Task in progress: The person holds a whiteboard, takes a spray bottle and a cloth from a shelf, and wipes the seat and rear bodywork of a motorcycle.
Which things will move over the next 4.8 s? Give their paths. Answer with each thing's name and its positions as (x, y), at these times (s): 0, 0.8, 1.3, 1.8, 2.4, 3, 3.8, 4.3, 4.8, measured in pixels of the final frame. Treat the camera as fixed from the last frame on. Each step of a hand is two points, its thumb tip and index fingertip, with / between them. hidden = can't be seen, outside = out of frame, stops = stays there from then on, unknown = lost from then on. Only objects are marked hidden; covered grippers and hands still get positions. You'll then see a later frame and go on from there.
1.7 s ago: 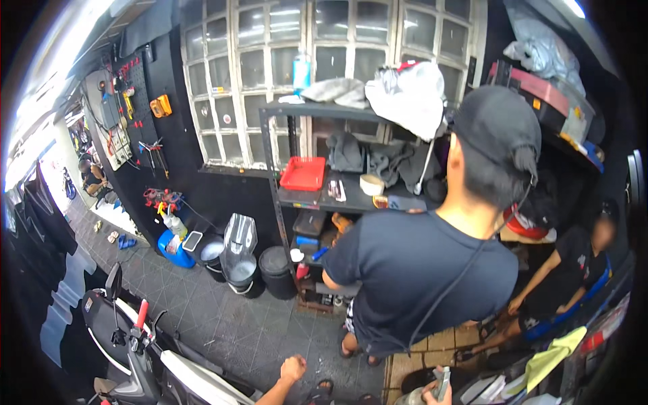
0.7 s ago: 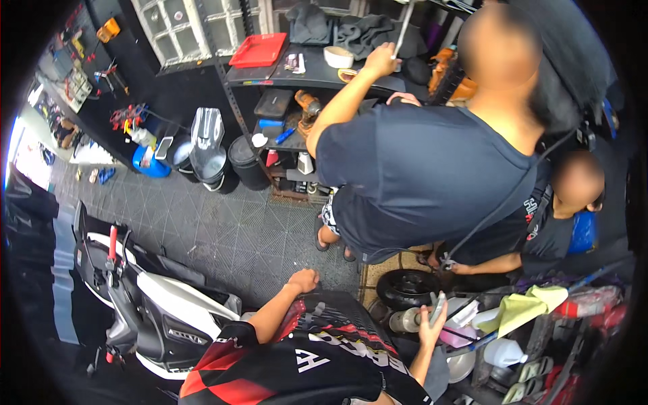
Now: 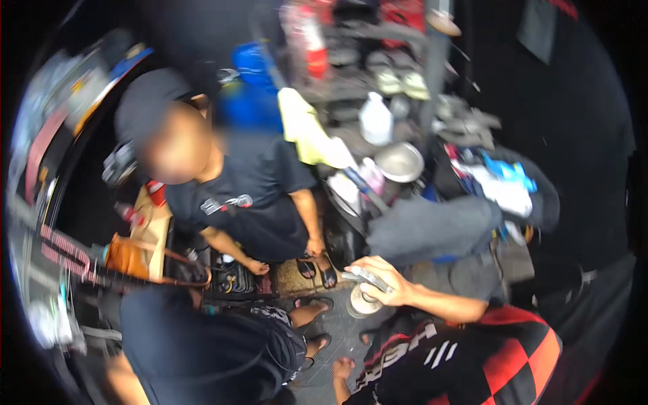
spray bottle with grey trigger: (364, 294) (343, 303) (357, 299) (371, 296) (364, 333) outside outside hidden hidden
yellow microfiber cloth: (309, 134) (309, 134) (306, 140) (335, 174) outside outside outside hidden hidden
left hand: (350, 358)/(353, 361) (312, 178)/(319, 196) (305, 158)/(314, 156) (283, 222)/(268, 221) outside outside outside unknown
right hand: (363, 289)/(352, 269) (360, 316)/(353, 308) (361, 307)/(348, 302) (372, 304)/(361, 299) (362, 340)/(343, 340) outside outside unknown

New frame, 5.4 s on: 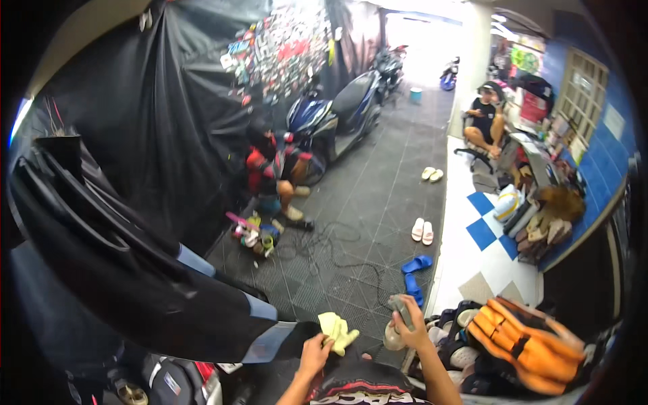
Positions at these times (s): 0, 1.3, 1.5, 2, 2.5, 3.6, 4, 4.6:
spray bottle with grey trigger: (397, 326) (423, 102) (431, 99) (436, 84) (431, 70) (444, 64) (445, 62) (437, 55)
yellow microfiber cloth: (337, 332) (405, 103) (413, 78) (422, 72) (427, 69) (442, 62) (440, 60) (431, 56)
left hand: (333, 341)/(328, 339) (402, 99)/(403, 101) (411, 78)/(411, 79) (419, 71)/(419, 72) (426, 69)/(426, 70) (442, 62)/(442, 63) (441, 60)/(442, 61) (433, 54)/(433, 56)
right hand: (395, 318)/(395, 303) (420, 101)/(420, 99) (435, 94)/(433, 96) (439, 83)/(438, 84) (429, 70)/(429, 70) (443, 63)/(443, 64) (443, 62)/(443, 62) (435, 56)/(434, 56)

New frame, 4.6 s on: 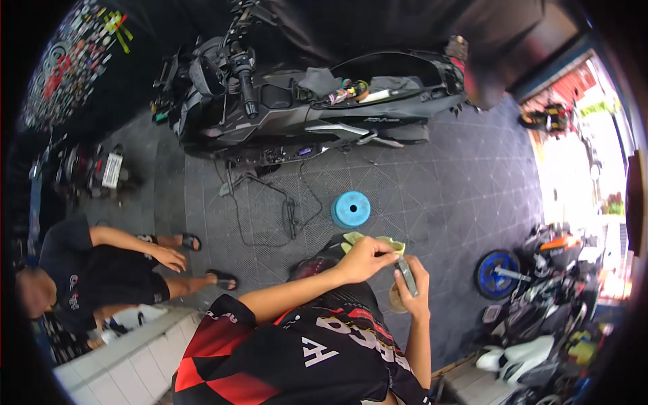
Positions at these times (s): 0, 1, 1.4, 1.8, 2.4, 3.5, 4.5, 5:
spray bottle with grey trigger: (403, 288) (496, 112) (477, 64) (476, 67) (474, 67) (472, 84) (473, 91) (470, 90)
yellow microfiber cloth: (373, 243) (367, 124) (370, 128) (372, 126) (368, 123) (373, 123) (363, 126) (372, 124)
left hand: (396, 258)/(397, 257) (383, 113)/(381, 115) (379, 113)/(376, 115) (382, 112)/(380, 115) (386, 111)/(375, 116) (402, 112)/(390, 114) (390, 114)/(379, 115) (402, 114)/(389, 115)
right hand: (396, 274)/(399, 263) (503, 97)/(500, 95) (478, 48)/(469, 48) (475, 47)/(464, 48) (474, 51)/(464, 48) (474, 67)/(465, 66) (477, 72)/(468, 72) (473, 72)/(465, 73)

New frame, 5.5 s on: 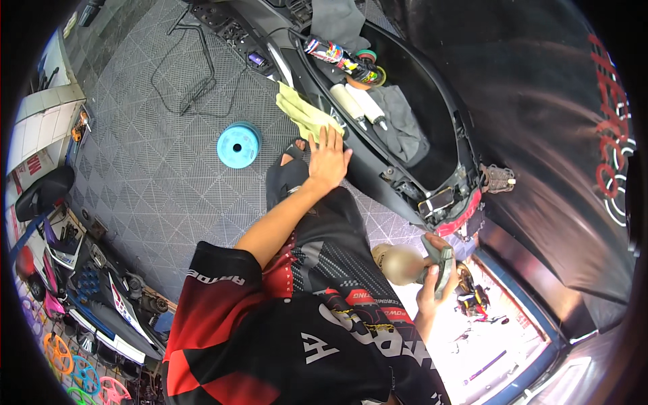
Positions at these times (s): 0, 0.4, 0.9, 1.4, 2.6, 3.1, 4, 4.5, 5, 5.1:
spray bottle with grey trigger: (410, 266) (403, 272) (403, 277) (398, 287) (318, 326) (260, 232) (102, 51) (95, 6) hidden hidden
yellow microfiber cloth: (306, 114) (313, 115) (311, 114) (296, 104) (232, 215) (136, 252) (70, 163) (51, 90) hidden hidden
left hand: (349, 148)/(336, 128) (352, 161)/(342, 139) (355, 157)/(345, 137) (335, 117)/(326, 103) (191, 229)/(191, 224) (141, 265)/(140, 262) (66, 179)/(67, 178) (48, 91)/(49, 94) unknown
right hand: (437, 265)/(436, 241) (432, 269)/(432, 247) (422, 275)/(423, 257) (414, 284)/(418, 265) (315, 319)/(320, 308) (245, 215)/(263, 201) (99, 50)/(100, 37) (95, 4)/outside unknown

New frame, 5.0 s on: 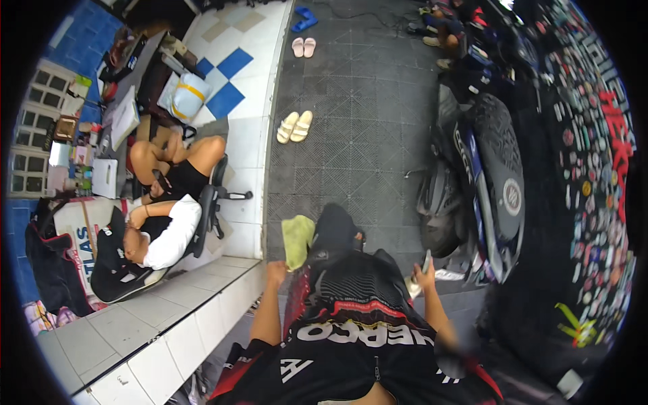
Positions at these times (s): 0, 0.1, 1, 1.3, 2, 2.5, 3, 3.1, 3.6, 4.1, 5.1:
spray bottle with grey trigger: (417, 279) (423, 246) (405, 63) (395, 8) outside outside hidden hidden hidden outside outside
yellow microfiber cloth: (297, 241) (294, 223) (307, 41) (311, 16) outside outside outside outside outside outside outside
left hand: (283, 267)/(285, 267) (288, 250)/(290, 250) (298, 48)/(300, 50) (302, 22)/(303, 25) outside outside outside outside outside outside outside
right hand: (412, 263)/(422, 253) (425, 227)/(434, 216) (396, 58)/(399, 62) (390, 5)/(394, 1) outside outside unknown

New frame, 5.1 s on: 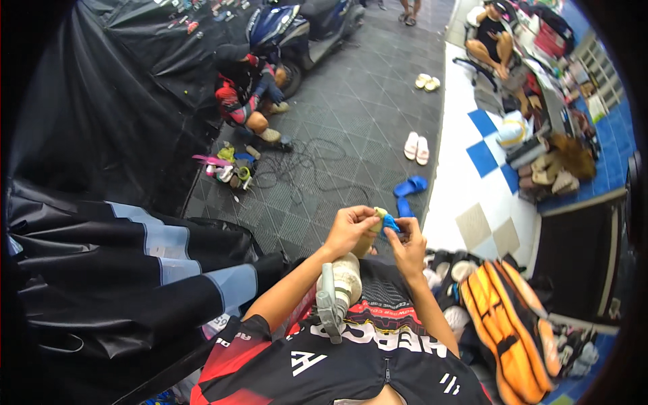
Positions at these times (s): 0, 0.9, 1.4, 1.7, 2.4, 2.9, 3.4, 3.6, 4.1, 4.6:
spray bottle with grey trigger: (339, 292) (403, 100) (421, 52) (430, 29) outside outside stops
yellow microfiber cloth: (369, 231) (429, 77) (439, 43) (437, 24) outside outside (418, 4) (410, 6) outside outside
small blue plastic tool: (391, 224) (438, 82) (442, 42) (438, 22) outside outside stops
cream two-strap slide sandal: (422, 81) (422, 81) (422, 81) (422, 81) (422, 81) (422, 81) (422, 81) (427, 76) (423, 86) (448, 27)
left hand: (377, 218)/(381, 217) (429, 82)/(430, 80) (437, 42)/(437, 45) (437, 20)/(438, 22) outside outside outside outside outside outside
right hand: (388, 231)/(397, 225) (435, 82)/(438, 83) (443, 43)/(445, 43) (442, 22)/(440, 22) outside outside (434, 37)/(434, 40) (433, 49)/(435, 52) (434, 67)/(429, 68) (435, 20)/(433, 22)

